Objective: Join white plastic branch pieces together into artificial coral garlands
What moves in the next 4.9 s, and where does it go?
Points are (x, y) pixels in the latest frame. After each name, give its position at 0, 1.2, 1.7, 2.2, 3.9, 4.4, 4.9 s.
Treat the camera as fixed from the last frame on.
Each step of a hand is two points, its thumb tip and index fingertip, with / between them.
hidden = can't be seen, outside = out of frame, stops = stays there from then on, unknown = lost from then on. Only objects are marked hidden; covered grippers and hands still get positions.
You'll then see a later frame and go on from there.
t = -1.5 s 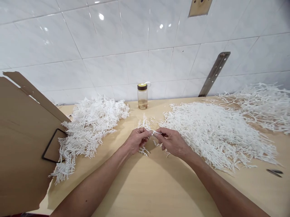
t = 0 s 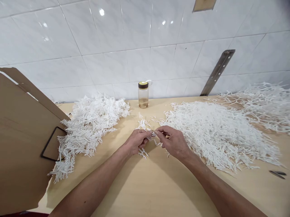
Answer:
white plastic branch frame: (145, 128) (140, 122) (140, 125) (143, 126) (144, 127) (143, 126) (137, 126)
left hand: (155, 131)/(152, 138) (148, 130)/(142, 134) (150, 125)/(146, 133) (154, 128)/(149, 136) (157, 131)/(150, 138) (152, 135)/(148, 138) (147, 124)/(144, 132)
right hand: (157, 132)/(156, 134) (149, 142)/(149, 147) (160, 132)/(158, 130) (156, 134)/(155, 135) (157, 135)/(157, 137) (156, 139)/(156, 143) (162, 134)/(161, 134)

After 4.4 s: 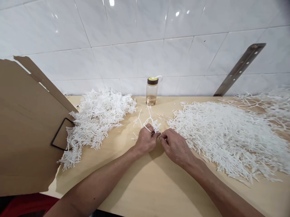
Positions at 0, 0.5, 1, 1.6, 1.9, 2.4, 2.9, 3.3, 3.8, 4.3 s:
white plastic branch frame: (150, 124) (145, 122) (153, 124) (151, 124) (144, 120) (149, 122) (151, 124) stops
left hand: (160, 133)/(155, 136) (156, 121)/(151, 129) (163, 126)/(161, 134) (163, 127)/(153, 134) (152, 118)/(149, 123) (156, 119)/(159, 122) (162, 123)/(164, 127) (161, 124)/(156, 134) (163, 129)/(158, 135) (163, 128)/(155, 135)
right hand: (163, 138)/(163, 141) (171, 133)/(169, 133) (163, 131)/(162, 134) (162, 135)/(161, 141) (154, 144)/(154, 149) (166, 131)/(164, 128) (160, 132)/(159, 133) (161, 131)/(162, 135) (161, 136)/(162, 138) (161, 137)/(161, 140)

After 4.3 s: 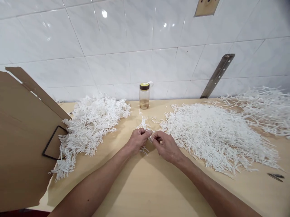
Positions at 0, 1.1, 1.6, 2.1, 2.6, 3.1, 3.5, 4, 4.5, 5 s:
white plastic branch frame: (145, 127) (144, 125) (139, 123) (138, 123) (142, 126) (143, 127) (143, 126) (136, 124) (140, 125) (143, 124)
left hand: (155, 131)/(149, 137) (153, 131)/(150, 136) (148, 126)/(143, 131) (147, 125)/(143, 130) (154, 129)/(149, 133) (154, 132)/(151, 137) (154, 131)/(149, 136) (147, 126)/(141, 132) (151, 127)/(148, 133) (153, 131)/(150, 137)
right hand: (154, 139)/(154, 143) (155, 138)/(156, 142) (149, 146)/(149, 149) (166, 130)/(166, 132) (158, 133)/(157, 132) (154, 138)/(155, 141) (153, 137)/(154, 140) (144, 154)/(142, 159) (162, 133)/(160, 130) (154, 139)/(155, 143)

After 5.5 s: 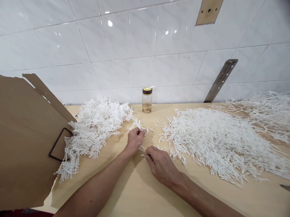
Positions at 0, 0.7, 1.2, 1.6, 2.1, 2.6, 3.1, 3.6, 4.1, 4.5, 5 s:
white plastic branch frame: (137, 127) (148, 127) (154, 128) (161, 129) (159, 127) (160, 128) (163, 125) (166, 128) (151, 149) hidden hidden
left hand: (147, 130)/(145, 135) (150, 138)/(151, 142) (152, 142)/(154, 143) (151, 135)/(153, 127) (149, 132)/(148, 127) (156, 137)/(159, 132) (157, 141)/(159, 128) (151, 132)/(149, 125) (139, 126)/(136, 124) (137, 126)/(137, 125) (135, 128)/(139, 125)
right hand: (149, 154)/(148, 159) (163, 135)/(163, 138) (159, 136)/(159, 135) (166, 129)/(165, 130) (163, 132)/(162, 132) (161, 131)/(160, 132) (159, 133)/(159, 140) (167, 131)/(171, 131) (155, 159)/(158, 154) (282, 100)/(259, 103) (162, 135)/(162, 133)

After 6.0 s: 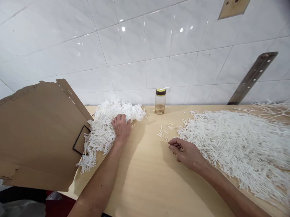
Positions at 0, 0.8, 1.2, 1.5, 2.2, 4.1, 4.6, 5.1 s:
bushy white plastic branch cluster: hidden hidden (139, 116) (142, 116) (146, 119) hidden hidden (192, 130)
left hand: (128, 120)/(127, 118) (139, 126)/(139, 119) (137, 114)/(136, 110) (142, 124)/(138, 110) (144, 131)/(144, 114) (136, 120)/(134, 120) (131, 113)/(133, 113) (128, 104)/(129, 107)
right hand: (170, 147)/(169, 146) (173, 145)/(171, 144) (173, 145)/(170, 145) (153, 128)/(155, 125) (148, 123)/(151, 124) unknown

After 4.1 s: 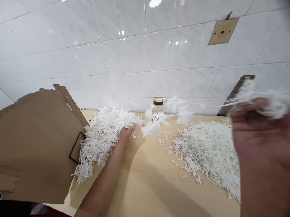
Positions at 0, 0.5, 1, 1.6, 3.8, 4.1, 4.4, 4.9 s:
bushy white plastic branch cluster: hidden hidden (189, 149) (152, 137) (167, 163) (187, 187) (184, 169) (142, 195)
tangled heap of white plastic branches: (105, 133) (105, 133) (107, 131) (107, 130) (104, 130) (103, 127) (108, 127) (106, 128)
left hand: (135, 129)/(132, 129) (131, 122)/(132, 121) (128, 113)/(129, 116) (130, 115)/(133, 116) (110, 112)/(115, 111) (105, 110)/(110, 110) (127, 115)/(121, 115) (125, 116)/(119, 117)

